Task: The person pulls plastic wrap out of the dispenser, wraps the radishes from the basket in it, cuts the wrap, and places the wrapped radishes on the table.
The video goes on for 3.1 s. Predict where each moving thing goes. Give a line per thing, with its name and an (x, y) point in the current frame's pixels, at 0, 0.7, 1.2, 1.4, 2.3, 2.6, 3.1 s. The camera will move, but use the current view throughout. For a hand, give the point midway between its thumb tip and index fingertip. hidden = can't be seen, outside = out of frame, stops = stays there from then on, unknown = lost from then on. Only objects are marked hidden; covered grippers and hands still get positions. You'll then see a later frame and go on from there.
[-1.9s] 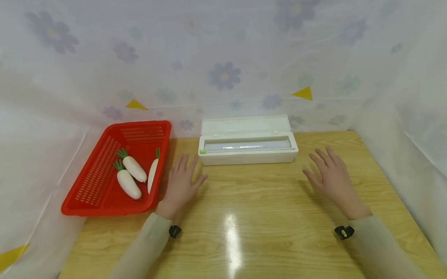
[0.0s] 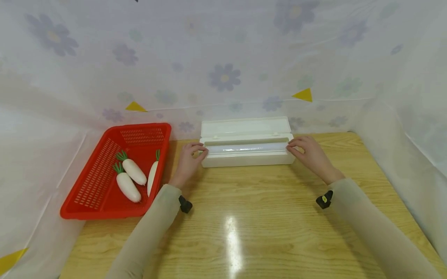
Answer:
clear plastic wrap sheet: (247, 150) (247, 149) (247, 148) (247, 147) (248, 142) (248, 140) (248, 137)
left hand: (210, 152) (209, 147) (209, 146) (209, 143) (204, 131) (203, 129) (201, 125)
right hand: (290, 150) (289, 144) (289, 144) (290, 140) (296, 128) (298, 125) (301, 121)

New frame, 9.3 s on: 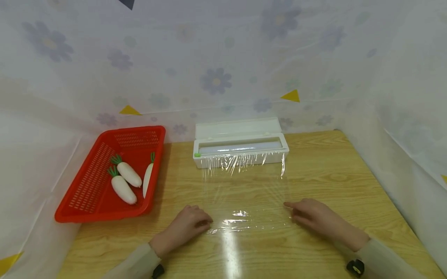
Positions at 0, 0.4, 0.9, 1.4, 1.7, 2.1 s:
left hand: (214, 225) (213, 225) (213, 226) (211, 224) (205, 210) unknown

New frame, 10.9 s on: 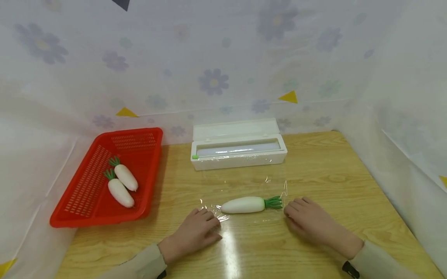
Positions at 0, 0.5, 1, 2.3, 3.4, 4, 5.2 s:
clear plastic wrap sheet: (244, 189) (244, 186) (243, 184) (243, 184) (243, 182) (241, 179) (242, 176)
white radish with green leaves: (247, 205) (247, 205) (246, 202) (247, 202) (245, 196) (244, 190) (243, 182)
left hand: (222, 233) (219, 218) (219, 199) (241, 205) (239, 198) (238, 190) (236, 182)
right hand: (289, 219) (289, 208) (284, 195) (288, 190) (257, 197) (256, 189) (256, 181)

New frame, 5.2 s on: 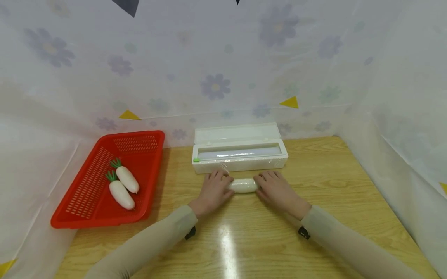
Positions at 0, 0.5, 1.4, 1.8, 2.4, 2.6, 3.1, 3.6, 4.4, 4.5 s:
clear plastic wrap sheet: (243, 179) (241, 178) (238, 178) (232, 177) stops
white radish with green leaves: (244, 185) (242, 183) (239, 183) (237, 183) stops
green slide cutter: (196, 160) (196, 160) (196, 160) (196, 160) (196, 160) (196, 160) (196, 160) (195, 162) (208, 159) (217, 159)
left hand: (236, 186) (235, 182) (232, 179) (213, 163) (203, 158) stops
right hand: (257, 185) (256, 181) (255, 182) (250, 177) (239, 169) (231, 165) (208, 159) (199, 161) (212, 159) (220, 158)

